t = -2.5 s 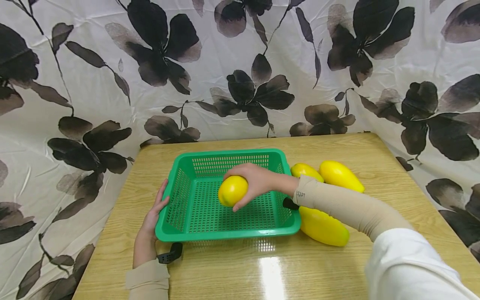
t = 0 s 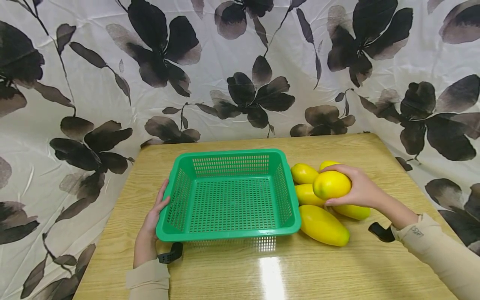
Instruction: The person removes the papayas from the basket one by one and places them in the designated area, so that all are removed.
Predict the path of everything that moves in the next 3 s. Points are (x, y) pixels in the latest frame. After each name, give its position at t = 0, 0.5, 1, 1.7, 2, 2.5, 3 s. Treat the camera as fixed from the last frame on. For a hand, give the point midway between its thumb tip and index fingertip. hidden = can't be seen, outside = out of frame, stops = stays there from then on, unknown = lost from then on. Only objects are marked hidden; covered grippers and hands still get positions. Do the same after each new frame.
small yellow papaya: (332, 185) (351, 191) (358, 203) (357, 218) (356, 221) (353, 225) (350, 226)
right hand: (315, 187) (334, 191) (340, 202) (341, 215) (340, 218) (336, 222) (334, 224)

